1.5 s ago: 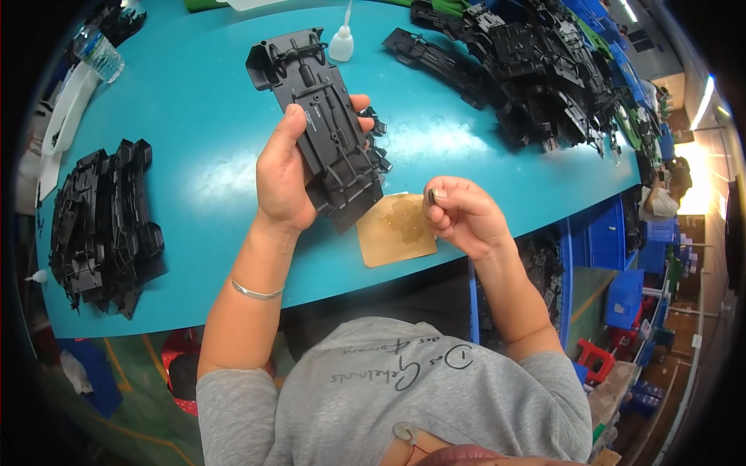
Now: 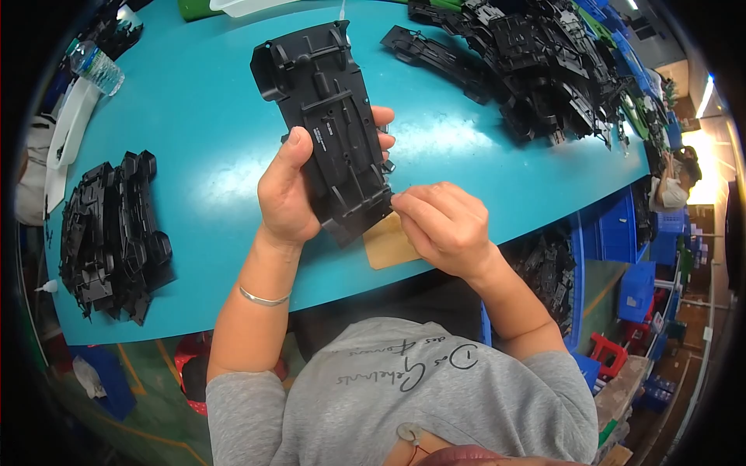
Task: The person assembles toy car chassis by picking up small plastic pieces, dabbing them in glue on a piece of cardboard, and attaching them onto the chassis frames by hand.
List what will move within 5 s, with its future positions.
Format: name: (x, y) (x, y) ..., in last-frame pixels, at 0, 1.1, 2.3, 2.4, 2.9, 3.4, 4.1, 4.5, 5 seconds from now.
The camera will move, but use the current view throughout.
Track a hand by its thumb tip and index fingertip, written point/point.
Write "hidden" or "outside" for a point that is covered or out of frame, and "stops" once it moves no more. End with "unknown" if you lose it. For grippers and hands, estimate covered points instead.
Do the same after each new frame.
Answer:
black toy car chassis: (328, 130) (89, 222) hidden hidden hidden hidden hidden hidden hidden
black toy car chassis: hidden hidden (532, 179) (549, 181) (314, 145) (263, 104) (290, 112) (293, 116) (297, 122)
small black plastic piece: hidden hidden hidden hidden hidden (385, 163) (412, 210) (396, 224) (396, 221)
left hand: (293, 119)/(369, 103) (75, 209)/(72, 183) (278, 198)/(297, 149) (407, 220)/(425, 191) (244, 163)/(342, 108) (211, 119)/(288, 70) (228, 113)/(321, 82) stops
right hand: (409, 203)/(404, 199) (525, 141)/(537, 122) (556, 217)/(561, 201) (588, 214)/(585, 197) (424, 235)/(414, 216) (396, 164)/(396, 156) (419, 212)/(412, 204) (410, 220)/(404, 217) (407, 216)/(410, 217)

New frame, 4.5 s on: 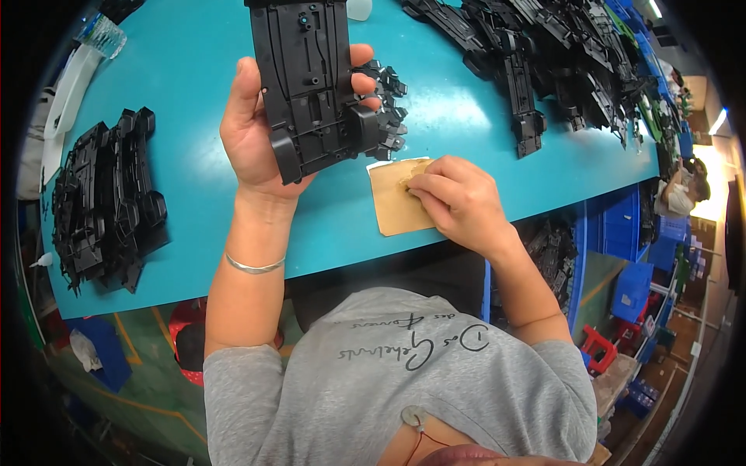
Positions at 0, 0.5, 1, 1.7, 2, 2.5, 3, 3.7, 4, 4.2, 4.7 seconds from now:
black toy car chassis: (309, 64) (313, 71) (314, 73) (321, 67) (321, 66) (347, 69) (339, 73) (411, 133) (370, 156) (273, 72) (328, 66)
small black plastic piece: (409, 190) (409, 187) (414, 184) (421, 179) (425, 177) (461, 160) (443, 119) (416, 65) (404, 44) (431, 59) (418, 136)
left hand: (236, 58)/(341, 30) (240, 60)/(344, 35) (238, 58)/(345, 34) (244, 55)/(353, 32) (246, 58)/(354, 36) (320, 69)/(332, 44) (319, 66)/(325, 34) (400, 129)/(407, 69) (447, 195)/(380, 47) (315, 106)/(304, 30) (289, 58)/(368, 54)
right hand: (424, 187)/(418, 184) (421, 183)/(424, 184) (430, 194)/(429, 187) (430, 195)/(432, 193) (435, 173)/(433, 172) (466, 155)/(456, 164) (429, 187)/(425, 183) (446, 17)/(440, 27) (412, 37)/(405, 47) (435, 56)/(430, 62) (428, 133)/(422, 128)

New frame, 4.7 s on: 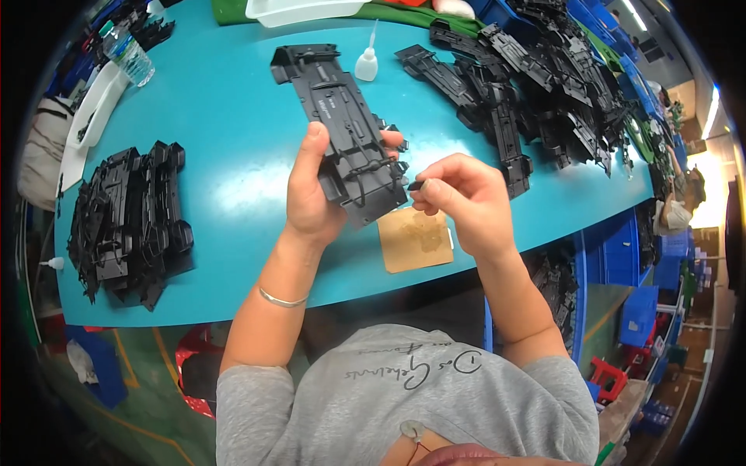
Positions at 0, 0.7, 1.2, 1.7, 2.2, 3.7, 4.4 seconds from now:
black toy car chassis: (342, 128) (352, 125) (356, 122) (310, 118) (319, 124) (309, 131) (310, 131)
small black plastic piece: (415, 186) (374, 218) (370, 220) hidden hidden hidden hidden
left hand: (311, 120)/(374, 117) (337, 129)/(387, 126) (348, 137)/(386, 136) (283, 115)/(346, 103) (281, 116)/(346, 102) (273, 116)/(325, 101) (278, 113)/(329, 109)
right hand: (422, 184)/(418, 179) (389, 219)/(389, 210) (387, 222)/(385, 214) (422, 163)/(421, 153) (418, 172)/(418, 167) (424, 229)/(424, 228) (419, 227)/(421, 223)

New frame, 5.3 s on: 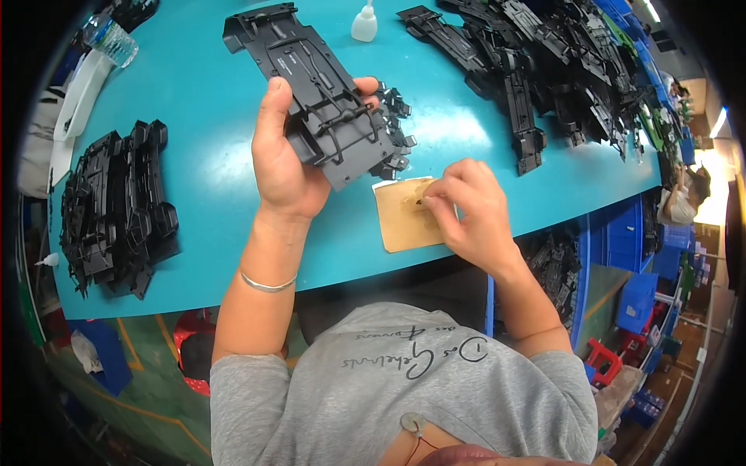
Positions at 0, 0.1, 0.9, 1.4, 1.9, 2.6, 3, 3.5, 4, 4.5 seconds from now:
black toy car chassis: (311, 93) (323, 90) (324, 91) (330, 91) (340, 93) (349, 90) (355, 89) (340, 84) (57, 170) hidden
small black plastic piece: (420, 202) (437, 180) (450, 170) (452, 165) (434, 175) (406, 182) (402, 183) hidden hidden hidden
left hand: (270, 79)/(344, 65) (284, 79)/(363, 74) (284, 80)/(363, 75) (294, 81)/(368, 80) (294, 87)/(384, 89) (305, 113)/(400, 105) (323, 128)/(407, 115) (321, 92)/(387, 91) (38, 192)/(39, 176) unknown
right hand: (432, 196)/(434, 194) (443, 181)/(445, 182) (458, 165)/(457, 175) (460, 164)/(456, 171) (446, 179)/(447, 171) (423, 193)/(422, 179) (421, 189)/(420, 182) (511, 147)/(541, 112) (517, 148)/(535, 129) (512, 173)/(540, 145)

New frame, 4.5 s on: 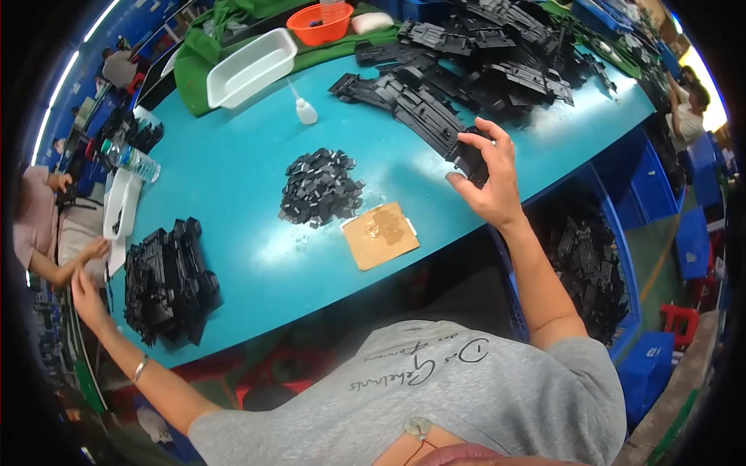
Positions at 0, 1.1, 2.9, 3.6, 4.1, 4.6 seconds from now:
black toy car chassis: (434, 123) (286, 181) hidden hidden (298, 179) (299, 181)
small black plastic piece: hidden (368, 191) (379, 231) stops
left hand: (80, 272)/(81, 265) (251, 168)/(289, 141) unknown
right hand: (454, 174)/(464, 138) (376, 190)/(374, 182) (395, 230)/(387, 226) (388, 222)/(386, 221) (382, 220)/(381, 218) (388, 221)/(387, 222)

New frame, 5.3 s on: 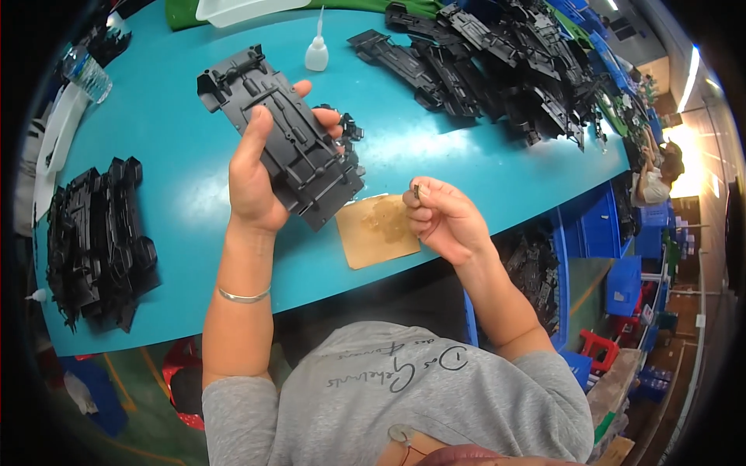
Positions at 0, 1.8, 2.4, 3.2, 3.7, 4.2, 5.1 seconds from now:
small black plastic piece: (416, 191) (377, 230) (370, 222) (421, 183) (416, 186) (400, 205) (376, 228)
right hand: (424, 187)/(415, 191) (392, 230)/(389, 228) (388, 219)/(383, 219) (427, 185)/(421, 187) (423, 183)/(417, 189) (406, 200)/(405, 202) (396, 228)/(385, 222)

